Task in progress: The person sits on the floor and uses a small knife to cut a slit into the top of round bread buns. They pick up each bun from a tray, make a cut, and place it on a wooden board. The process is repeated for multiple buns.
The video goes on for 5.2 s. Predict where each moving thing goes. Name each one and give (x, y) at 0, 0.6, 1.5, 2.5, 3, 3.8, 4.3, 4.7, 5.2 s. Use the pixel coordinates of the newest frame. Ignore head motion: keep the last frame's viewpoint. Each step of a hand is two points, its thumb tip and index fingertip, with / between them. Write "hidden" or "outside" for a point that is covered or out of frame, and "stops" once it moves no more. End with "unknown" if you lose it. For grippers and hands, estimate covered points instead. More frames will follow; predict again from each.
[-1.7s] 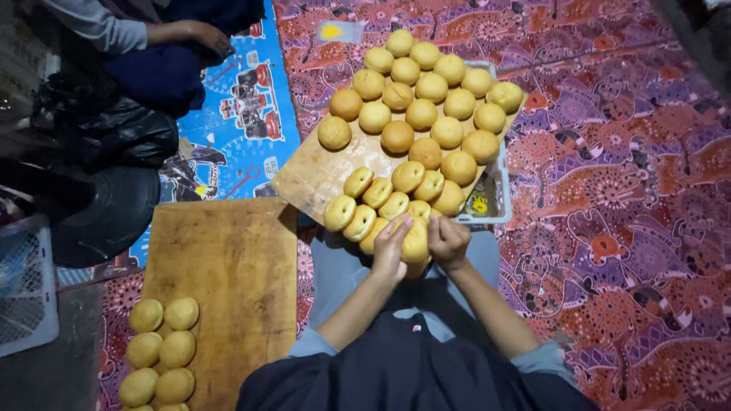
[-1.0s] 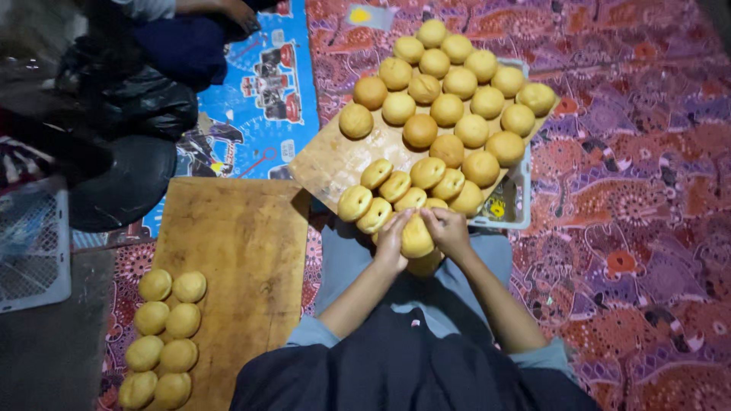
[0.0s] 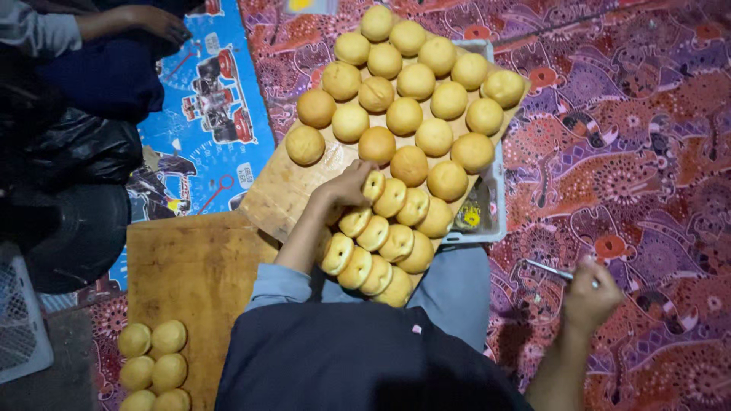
small knife: (557, 272) (477, 248) (416, 307) hidden hidden hidden (385, 213) (484, 217) (513, 254)
round yellow bun: (305, 145) (341, 147) (370, 308) (394, 290) (386, 273) (389, 262) (362, 211) (349, 172) (347, 167)
left hand: (367, 199)/(374, 165) (352, 154)/(329, 135) (378, 324)/(378, 263) (386, 278)/(394, 253) (386, 253)/(386, 239) (383, 240)/(385, 229) (374, 240)/(365, 181) (355, 199)/(354, 155) (412, 183)/(402, 146)
right hand: (586, 258)/(575, 262) (496, 248)/(493, 244) (437, 308)/(440, 309) (410, 265)/(416, 272) (410, 248)/(416, 261) (408, 242)/(408, 254) (405, 195)/(405, 204) (513, 205)/(502, 218) (528, 254)/(526, 255)

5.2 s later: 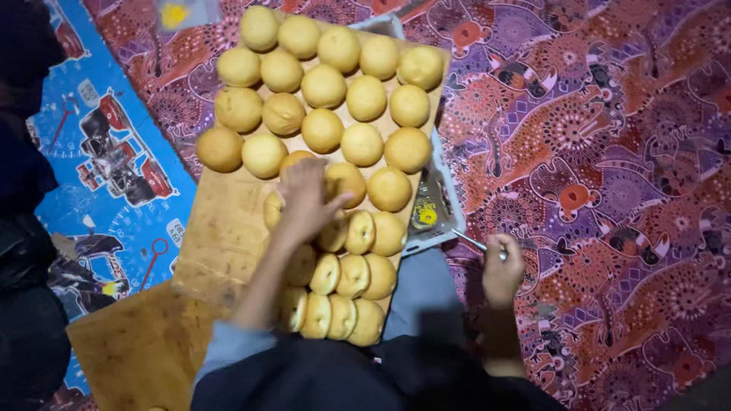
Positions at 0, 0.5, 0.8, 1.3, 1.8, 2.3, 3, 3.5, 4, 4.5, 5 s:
small knife: (475, 243) (480, 246) (448, 249) (381, 321) hidden hidden hidden hidden (510, 245) (528, 263) (523, 263)
round yellow bun: (389, 188) (409, 209) (398, 299) (332, 309) (334, 336) (374, 310) (395, 297) (397, 277) (407, 188) (398, 188) (390, 182)
left hand: (351, 204)/(329, 165) (405, 213)/(388, 194) (380, 285)/(379, 266) (316, 303)/(315, 274) (335, 326)/(341, 292) (372, 295)/(373, 271) (383, 280)/(388, 266) (396, 266)/(395, 240) (407, 215)/(413, 163) (399, 205)/(397, 164) (349, 193)/(325, 163)
right hand: (490, 240)/(488, 241) (493, 246)/(491, 246) (458, 258)/(455, 250) (395, 322)/(397, 317) (363, 317)/(375, 324) (392, 299)/(397, 307) (402, 277)/(412, 284) (412, 252)/(417, 258) (541, 236)/(529, 238) (552, 255)/(543, 256) (544, 257)/(536, 259)

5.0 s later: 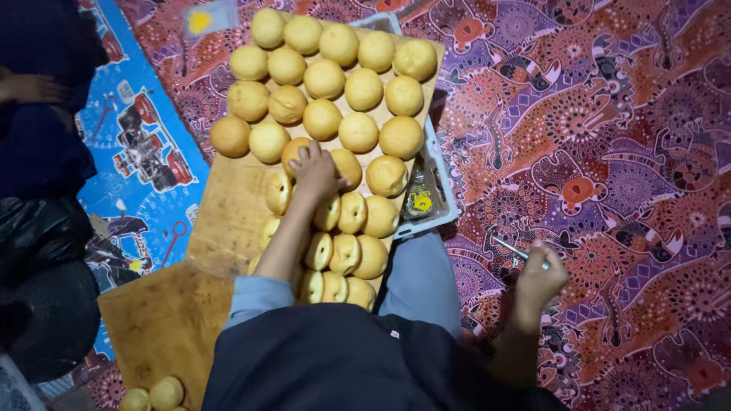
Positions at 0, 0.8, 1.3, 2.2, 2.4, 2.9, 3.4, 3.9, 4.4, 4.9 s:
small knife: (515, 250) (372, 279) hidden hidden hidden (429, 208) (416, 173) (435, 175) (416, 211) (356, 285)
round golden-brown bun: (344, 169) (321, 280) (320, 294) (344, 280) (346, 281) (358, 207) (366, 173) (355, 178) stops
round golden-brown bun: (296, 154) (296, 154) (296, 154) (296, 154) (296, 154) (296, 154) (296, 154) (301, 161) (309, 174) (307, 280)
left hand: (347, 186)/(324, 159) (303, 270)/(306, 237) (327, 271)/(328, 251) (341, 256)/(348, 249) (343, 253)/(351, 245) (372, 230)/(365, 180) (368, 197)/(368, 156) (309, 160)/(284, 150) (315, 177)/(287, 156) (283, 266)/(294, 245)
right hand: (535, 244)/(528, 247) (384, 282)/(386, 276) (344, 274)/(354, 278) (354, 260)/(364, 271) (356, 250)/(366, 260) (444, 197)/(439, 199) (421, 171)/(423, 170) (444, 170)/(443, 173) (429, 207)/(426, 210) (366, 287)/(370, 282)

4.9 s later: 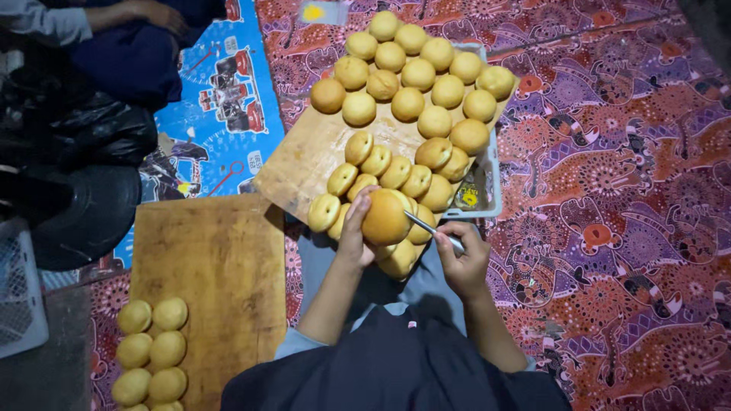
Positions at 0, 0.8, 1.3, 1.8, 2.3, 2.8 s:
small knife: (429, 229) hidden hidden hidden hidden (545, 204)
round golden-brown bun: (385, 217) (395, 243) (402, 239) (404, 237) (408, 236) (423, 166)
left hand: (367, 200)/(376, 189) (403, 226)/(407, 217) (404, 221)/(407, 216) (397, 218)/(402, 216) (404, 219)/(409, 212) (425, 197)/(425, 139)
right hand: (438, 233)/(443, 231) (421, 233)/(427, 243) (424, 220)/(424, 232) (419, 218)/(419, 222) (426, 213)/(429, 222) (574, 200)/(558, 205)

